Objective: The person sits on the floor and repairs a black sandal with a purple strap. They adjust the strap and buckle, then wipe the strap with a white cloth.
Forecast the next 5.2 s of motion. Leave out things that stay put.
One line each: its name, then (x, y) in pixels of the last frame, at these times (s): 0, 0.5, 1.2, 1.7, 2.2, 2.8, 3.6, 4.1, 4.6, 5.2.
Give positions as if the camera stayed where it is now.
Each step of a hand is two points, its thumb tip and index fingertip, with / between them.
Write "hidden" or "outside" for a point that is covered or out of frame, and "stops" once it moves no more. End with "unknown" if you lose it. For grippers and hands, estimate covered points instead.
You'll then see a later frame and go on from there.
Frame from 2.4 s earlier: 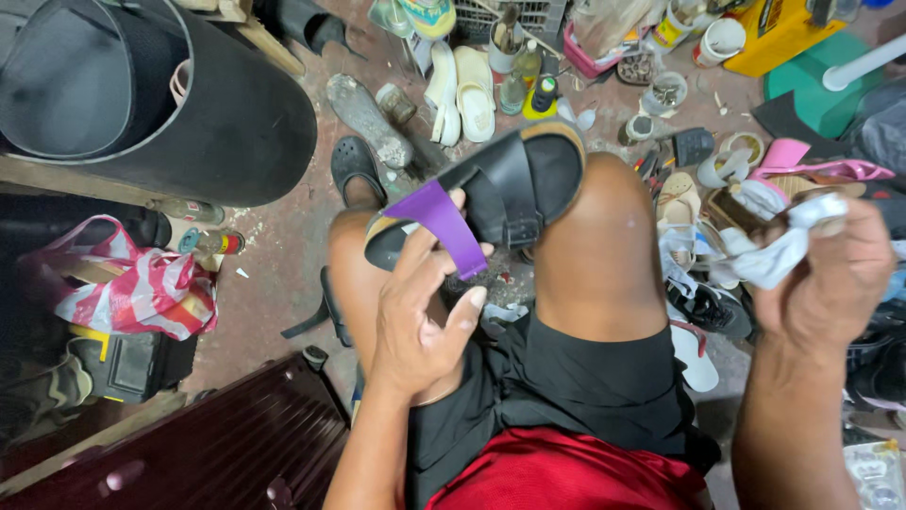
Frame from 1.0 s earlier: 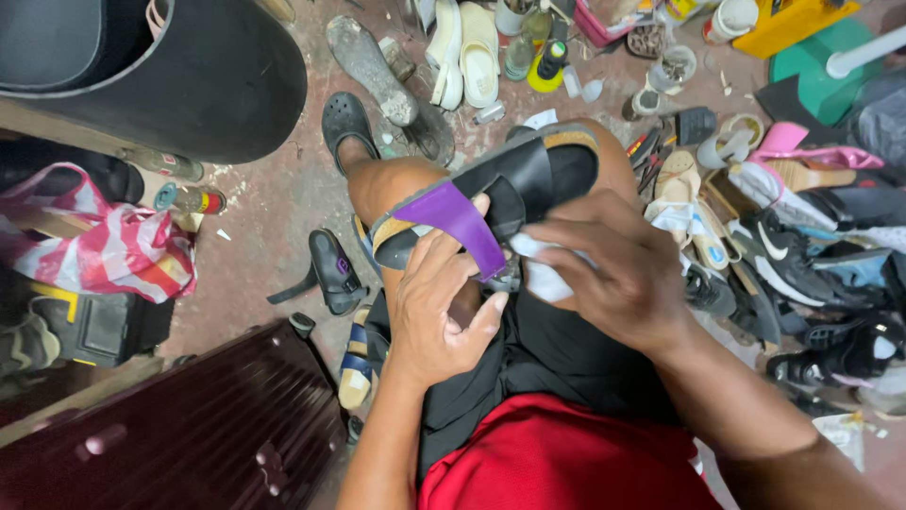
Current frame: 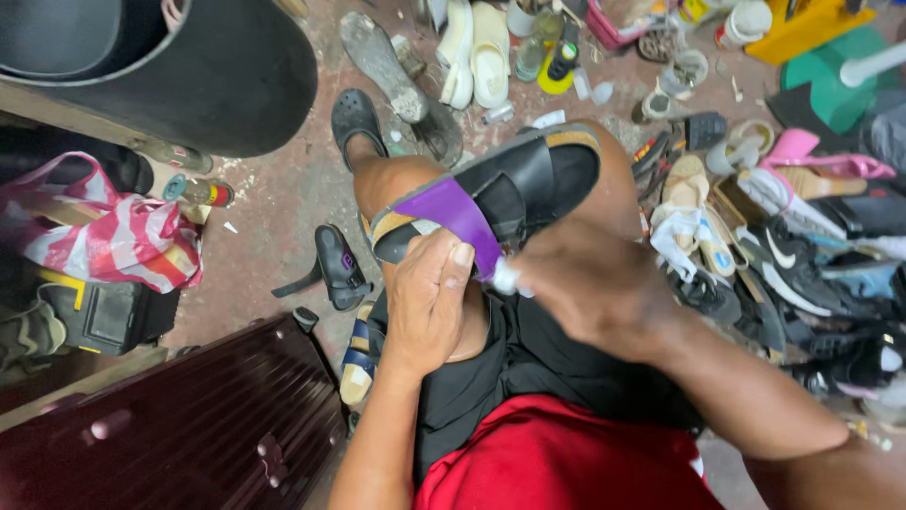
white cloth: (507, 279) (495, 261) (551, 283) (481, 263) (480, 273) (491, 256) (607, 272) (612, 279) (473, 241) (473, 247)
left hand: (465, 251)/(478, 243) (471, 256)/(482, 236) (463, 252)/(477, 244) (461, 254)/(477, 235) (463, 246)/(476, 243) (467, 254)/(477, 245) (483, 257)/(480, 250) (455, 234)/(475, 234) (467, 252)/(470, 218) (468, 256)/(471, 219)
right hand: (522, 270)/(511, 250) (512, 257)/(501, 237) (543, 277)/(536, 254) (492, 266)/(485, 242) (498, 268)/(493, 248) (510, 257)/(506, 238) (623, 257)/(613, 248) (626, 251)/(607, 241) (499, 253)/(490, 229) (497, 255)/(484, 228)

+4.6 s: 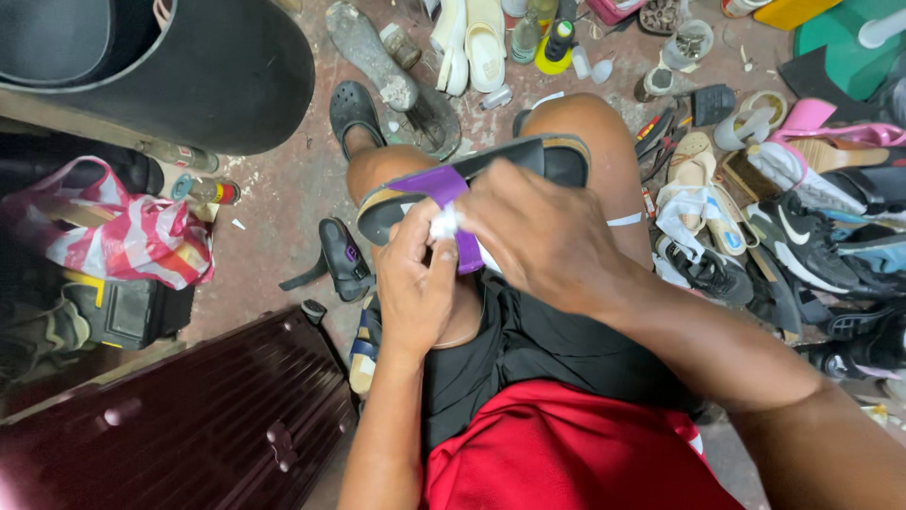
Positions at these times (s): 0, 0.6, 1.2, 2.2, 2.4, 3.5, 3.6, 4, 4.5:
white cloth: (450, 227) (452, 233) (453, 225) (459, 261) (540, 235) (487, 252) (486, 218) (488, 253) (493, 264)
left hand: (450, 238)/(452, 205) (451, 242)/(452, 206) (453, 243)/(454, 199) (453, 248)/(455, 201) (449, 252)/(453, 210) (461, 261)/(456, 223) (462, 263)/(455, 228) (461, 265)/(453, 230) (463, 268)/(458, 225)
right hand: (478, 238)/(467, 214) (478, 241)/(461, 214) (483, 240)/(473, 218) (492, 268)/(476, 245) (542, 231)/(544, 210) (509, 248)/(486, 233) (506, 220)/(487, 201) (506, 252)/(495, 235) (508, 261)/(494, 245)

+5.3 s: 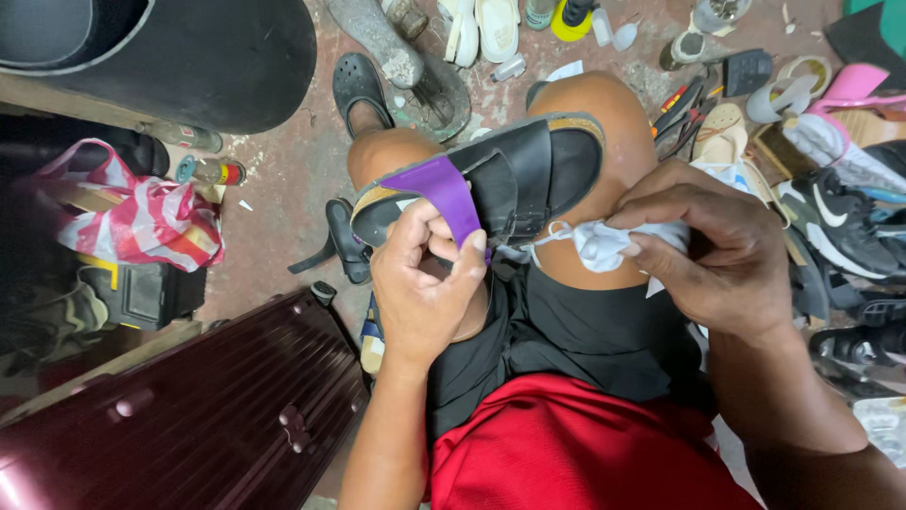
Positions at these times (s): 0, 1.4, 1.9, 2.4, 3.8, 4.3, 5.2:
black sandal with purple strap: (480, 187) (470, 224) stops
white cloth: (612, 245) (491, 293) (426, 297) (427, 286) (446, 281) (444, 279) (432, 291)
left hand: (478, 238)/(463, 215) (470, 282)/(461, 269) (466, 282)/(455, 270) (470, 284)/(455, 272) (468, 287)/(454, 265) stops
right hand: (625, 242)/(619, 226) (518, 295)/(509, 275) (465, 290)/(440, 273) (464, 289)/(437, 268) (474, 290)/(459, 272) (468, 276)/(453, 258) (463, 293)/(436, 265)

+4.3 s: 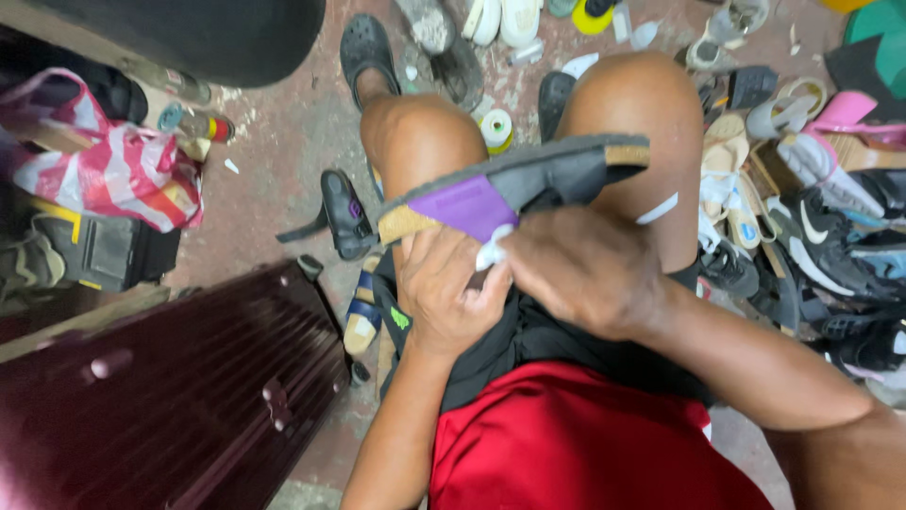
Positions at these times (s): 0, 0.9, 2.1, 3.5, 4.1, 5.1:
white cloth: (493, 249) (482, 261) (491, 236) (572, 239) (567, 273) (624, 252)
left hand: (503, 258)/(495, 233) (508, 258)/(495, 234) (500, 256)/(486, 226) (502, 249)/(492, 209) (494, 239)/(486, 196) (472, 208)/(485, 220)
right hand: (514, 250)/(509, 227) (512, 265)/(493, 232) (519, 255)/(508, 232) (566, 231)/(561, 209) (576, 267)/(573, 245) (617, 243)/(618, 228)

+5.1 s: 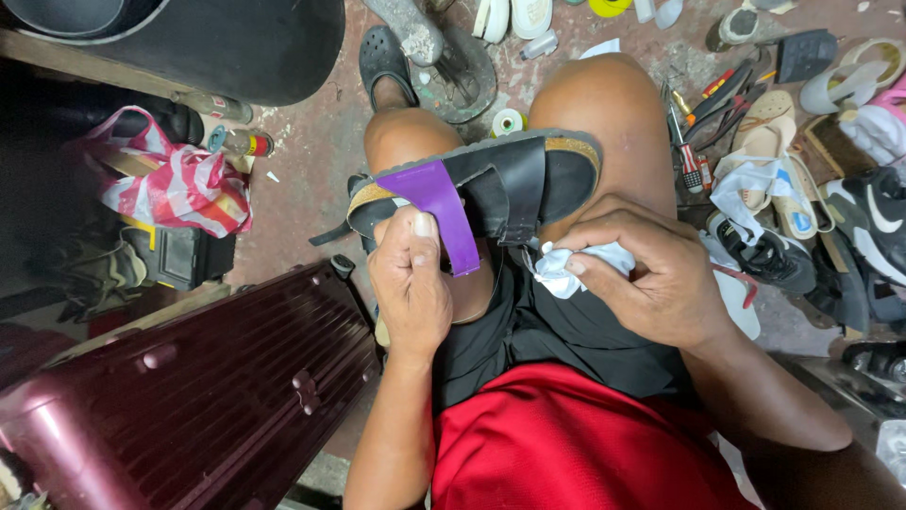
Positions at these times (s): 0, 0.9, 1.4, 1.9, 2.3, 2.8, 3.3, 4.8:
white cloth: (573, 266) (450, 251) (455, 256) (454, 268) (452, 260) (451, 246) (451, 246) (557, 249)
left hand: (425, 227)/(445, 235) (457, 270)/(454, 248) (458, 276)/(456, 231) (458, 273)/(460, 226) (460, 271)/(463, 225) (453, 271)/(460, 233) (453, 268)/(463, 234) (461, 260)/(448, 259)
right hand: (568, 257)/(565, 243) (482, 263)/(467, 238) (477, 270)/(465, 246) (477, 268)/(469, 245) (472, 266)/(467, 245) (476, 265)/(468, 242) (475, 266)/(465, 243) (556, 239)/(568, 225)

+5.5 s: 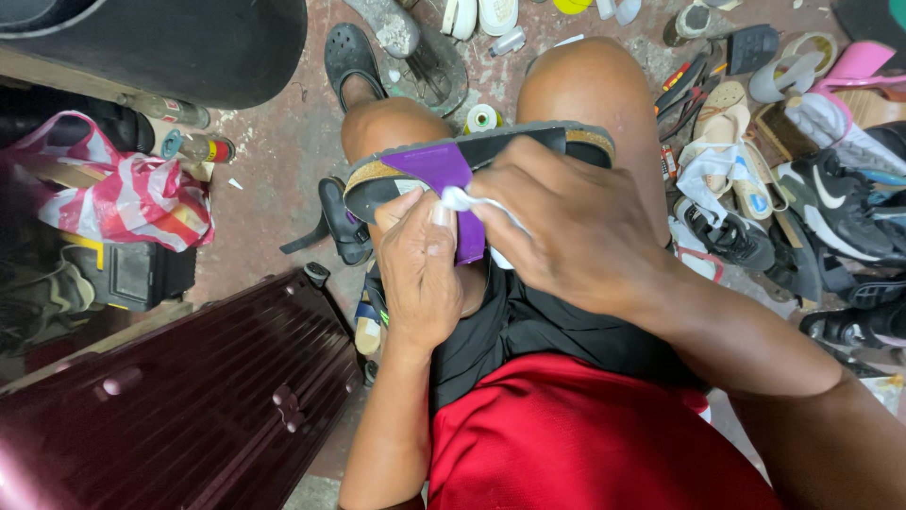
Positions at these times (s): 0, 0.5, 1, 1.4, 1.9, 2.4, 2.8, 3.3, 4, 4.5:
black sandal with purple strap: (478, 167) (470, 170) (470, 172) (470, 172) (472, 179) (471, 185) (475, 193) (472, 197) (468, 198) (476, 192)
white cloth: (470, 207) (449, 217) (461, 206) (454, 214) (465, 261) (499, 249) (455, 229) (449, 255) (499, 240) (510, 258)
left hand: (443, 222)/(459, 195) (441, 218)/(462, 206) (445, 221)/(462, 194) (444, 222)/(465, 206) (441, 216)/(458, 224) (439, 222)/(460, 207) (463, 249)/(456, 214) (463, 255)/(461, 233) (459, 249)/(456, 236) (457, 237)/(446, 241)
right hand: (487, 219)/(487, 194) (475, 229)/(473, 209) (470, 214)/(476, 197) (478, 225)/(484, 209) (482, 259)/(478, 242) (496, 236)/(492, 215) (472, 236)/(467, 218) (472, 257)/(464, 238) (498, 237)/(503, 225) (504, 251)/(507, 241)

